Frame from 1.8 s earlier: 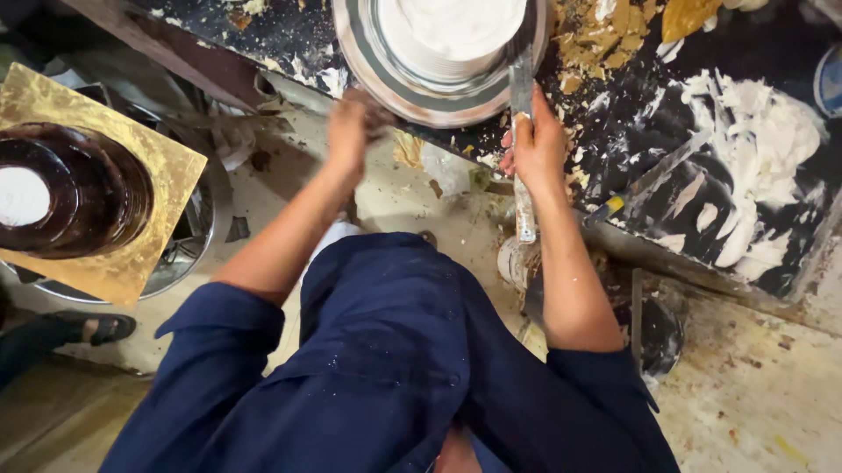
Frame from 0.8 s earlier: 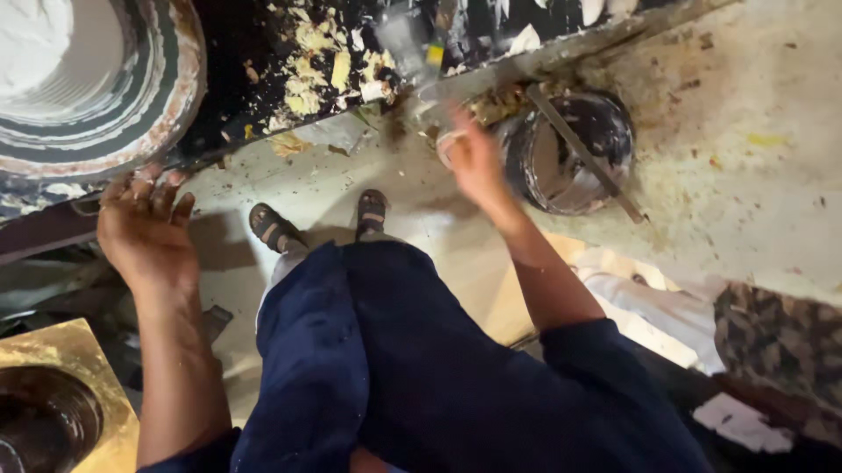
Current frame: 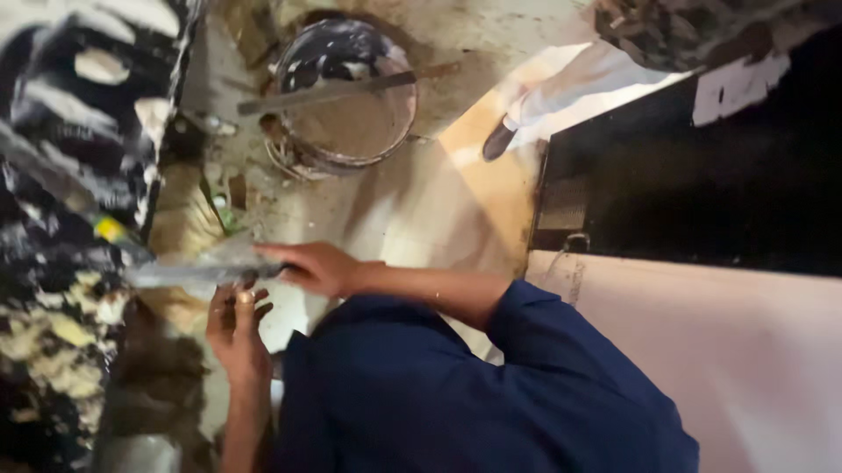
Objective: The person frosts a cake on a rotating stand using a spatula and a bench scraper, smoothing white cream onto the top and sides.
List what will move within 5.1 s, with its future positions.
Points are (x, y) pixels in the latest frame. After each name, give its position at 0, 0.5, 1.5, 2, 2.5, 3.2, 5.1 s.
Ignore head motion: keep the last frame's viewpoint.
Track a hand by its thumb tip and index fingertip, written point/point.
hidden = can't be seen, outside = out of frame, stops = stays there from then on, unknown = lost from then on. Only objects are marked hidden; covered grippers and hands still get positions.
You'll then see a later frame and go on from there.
round striped cake turntable: hidden hidden outside (28, 393) outside outside (27, 306)
orange-handled serrated knife: (243, 272) (226, 320) (132, 204) outside outside outside outside
left hand: (249, 299)/(241, 283) (88, 347)/(104, 326) outside outside (46, 472)/(64, 423) outside outside
right hand: (293, 280)/(264, 252) (293, 313)/(256, 291) (108, 352)/(69, 355) outside outside outside outside

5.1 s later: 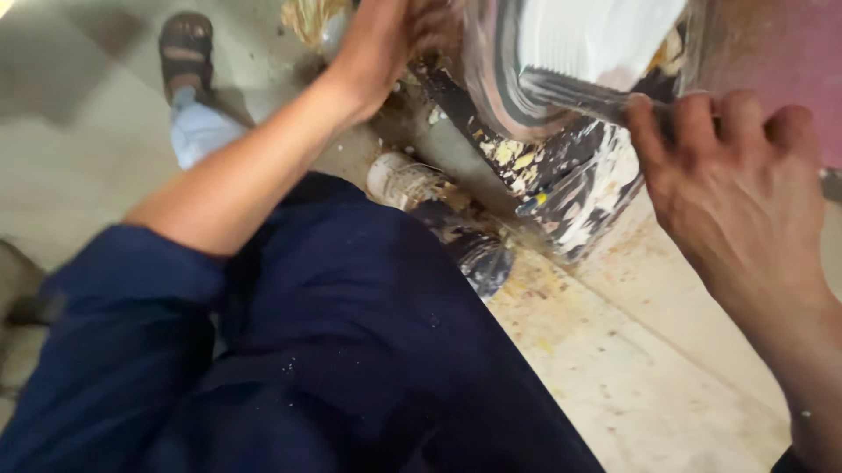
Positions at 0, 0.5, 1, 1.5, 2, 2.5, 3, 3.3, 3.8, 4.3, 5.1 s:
round striped cake turntable: (533, 59) outside outside outside outside outside outside outside outside outside outside
white frosted cake: (595, 39) outside outside outside outside outside outside outside outside outside outside
orange-handled serrated knife: (618, 108) (572, 249) (526, 220) (517, 263) (593, 148) (566, 192) stops
spatula with yellow and blue handle: (559, 184) (559, 184) (559, 184) (596, 174) (599, 116) (532, 162) (526, 232) (503, 214) (518, 191) (545, 194) (589, 163)
left hand: outside (390, 10)/(420, 18) (527, 252)/(529, 221) (555, 210)/(578, 196) (557, 213)/(555, 183) (513, 230)/(507, 211) (507, 259)/(479, 261) (481, 242)/(455, 245) (483, 241)/(462, 252) (517, 266)/(516, 230) outside/(463, 19)
right hand: (679, 147)/(656, 103) (579, 282)/(599, 264) (515, 251)/(546, 249) (519, 295)/(546, 295) (592, 193)/(604, 178) (543, 197)/(534, 186) (564, 257)/(567, 245) (595, 277)/(607, 275) (532, 250)/(541, 239) (527, 238)/(529, 225) (584, 210)/(602, 185)

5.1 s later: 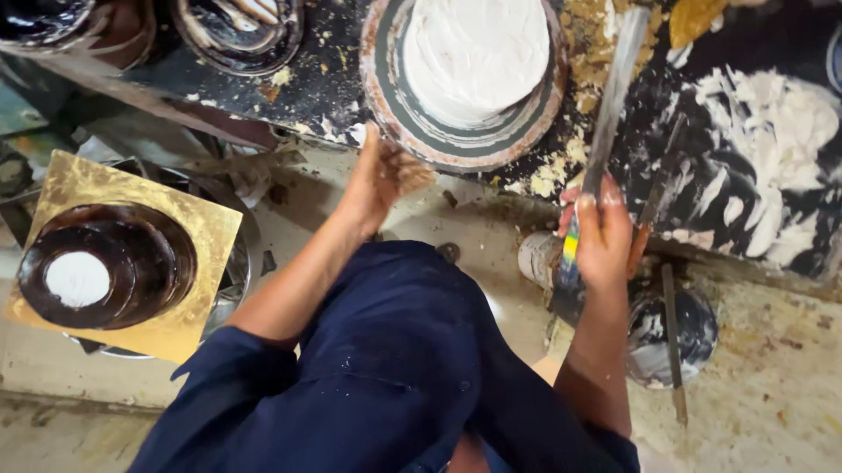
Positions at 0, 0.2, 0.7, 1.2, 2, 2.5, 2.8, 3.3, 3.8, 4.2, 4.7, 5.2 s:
round striped cake turntable: (463, 85) (465, 97) (444, 118) (445, 125) (441, 93) (441, 93) (453, 103) (457, 117) (459, 122) (460, 121) (532, 103) (532, 103)
white frosted cake: (474, 55) (480, 70) (451, 101) (452, 110) (458, 73) (458, 73) (465, 79) (469, 100) (470, 107) (469, 105) (545, 86) (545, 86)
spatula with yellow and blue handle: (595, 164) (586, 167) (549, 160) (528, 156) (580, 200) (584, 181) (570, 172) (552, 147) (531, 148) (478, 144) (632, 178) (647, 200)
left hand: (359, 124)/(402, 140) (338, 94)/(383, 111) (384, 143)/(391, 150) (394, 152)/(402, 160) (521, 233)/(507, 250) (518, 242)/(503, 225) (449, 180)/(463, 181) (386, 149)/(397, 156) (391, 151)/(401, 159) (387, 148)/(395, 150) (562, 225)/(547, 239) (553, 257)/(530, 246)
right hand: (581, 200)/(585, 173) (579, 189)/(592, 154) (540, 164)/(560, 123) (517, 162)/(532, 119) (704, 149)/(692, 156) (636, 213)/(639, 193) (558, 193)/(562, 181) (543, 150)/(553, 123) (525, 156)/(531, 127) (477, 171)/(483, 135) (685, 156)/(669, 159) (709, 213)/(721, 210)

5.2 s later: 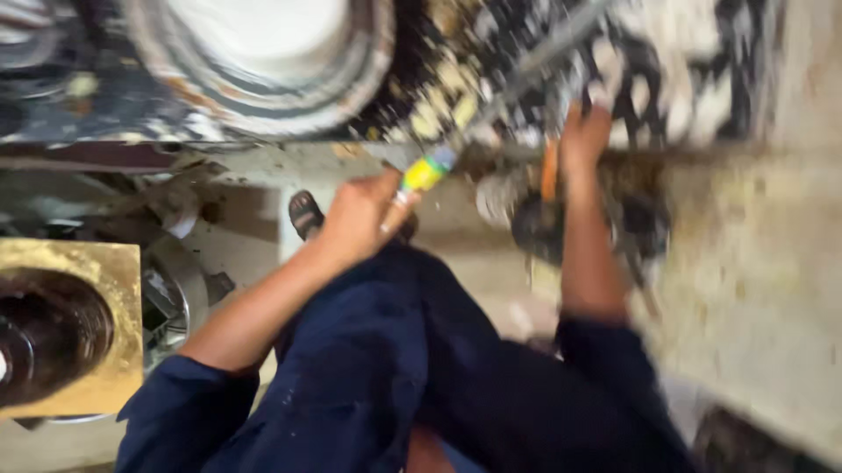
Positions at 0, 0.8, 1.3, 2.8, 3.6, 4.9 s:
round striped cake turntable: (261, 55) (276, 88) (279, 100) (217, 45) (266, 65) (242, 54)
white frosted cake: (261, 32) (275, 70) (278, 84) (209, 21) (262, 48) (249, 47)
spatula with yellow and blue handle: (487, 116) (396, 95) (372, 112) (467, 95) (366, 78) (493, 123)
left hand: (415, 205)/(390, 201) (214, 139)/(236, 144) (220, 141)/(241, 144) (398, 183)/(386, 141) (223, 123)/(245, 127) (421, 188)/(409, 176)
right hand: (585, 104)/(597, 98) (392, 113)/(391, 78) (372, 127)/(365, 88) (456, 128)/(463, 102) (368, 93)/(358, 49) unknown

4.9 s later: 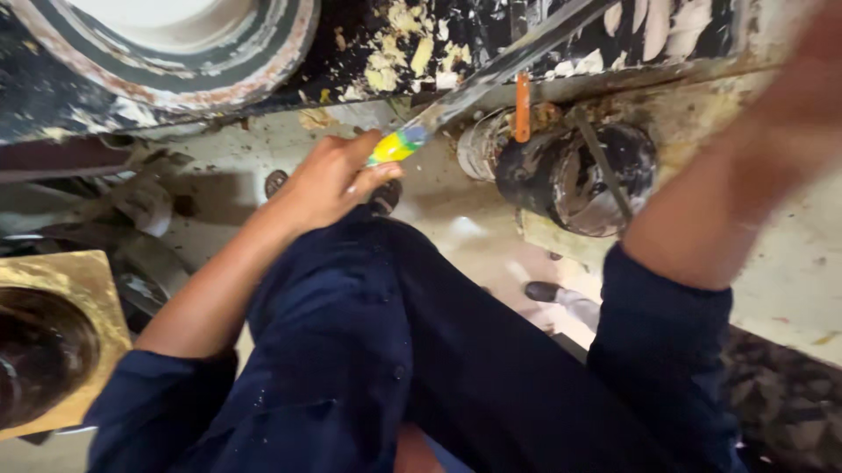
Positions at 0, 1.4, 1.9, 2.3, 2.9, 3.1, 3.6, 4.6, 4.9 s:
round striped cake turntable: (164, 39) (233, 95) (234, 100) (200, 81) (200, 81) (200, 81) (222, 56) (217, 85) (216, 86)
white frosted cake: (160, 16) (160, 16) (160, 16) (160, 16) (160, 16) (160, 16) (223, 27) hidden hidden
spatula with yellow and blue handle: (467, 92) hidden hidden (350, 106) (430, 100) (444, 71) (372, 5) hidden hidden
left hand: (395, 173)/(381, 159) (208, 126)/(230, 127) (226, 127)/(245, 132) (338, 176)/(329, 166) (400, 166)/(379, 158) (401, 165)/(381, 140) (135, 110)/(159, 98) (156, 118)/(183, 115) (164, 116)/(188, 117)

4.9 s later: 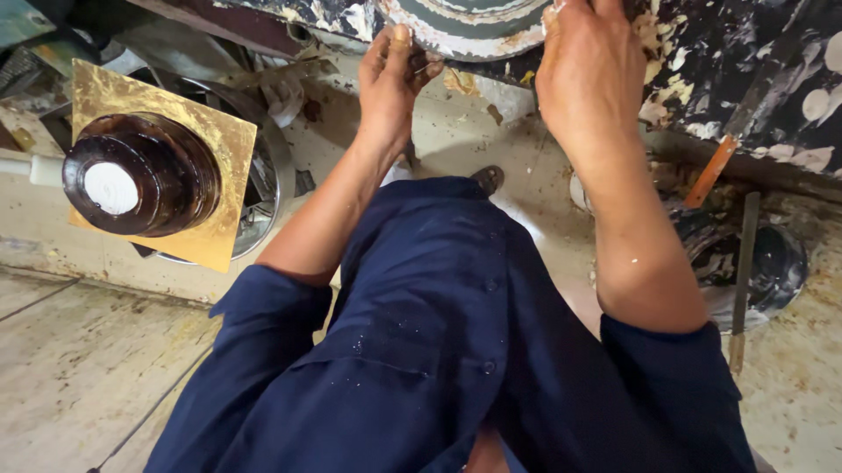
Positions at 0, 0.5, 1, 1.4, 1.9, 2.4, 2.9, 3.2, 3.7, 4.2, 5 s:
round striped cake turntable: (471, 20) outside outside outside outside outside outside outside outside outside outside
spatula with yellow and blue handle: hidden (539, 28) (625, 67) (729, 114) (654, 8) outside (671, 108) (628, 118) (556, 30) (653, 78) (700, 7)
left hand: (401, 30)/(417, 39) (525, 119)/(521, 117) (565, 140)/(558, 123) (561, 136)/(574, 108) (438, 41)/(451, 43) (412, 25)/(429, 34) (417, 29)/(432, 38) (418, 33)/(433, 40) (543, 133)/(540, 129) (577, 151)/(562, 133) (498, 54)/(512, 55)
right hand: (559, 27)/(558, 5) (553, 26)/(539, 24) outside (680, 129)/(704, 103) (636, 19)/outside outside outside (557, 10)/outside (580, 33)/(571, 38) (826, 86)/(838, 88) (689, 47)/(689, 28)

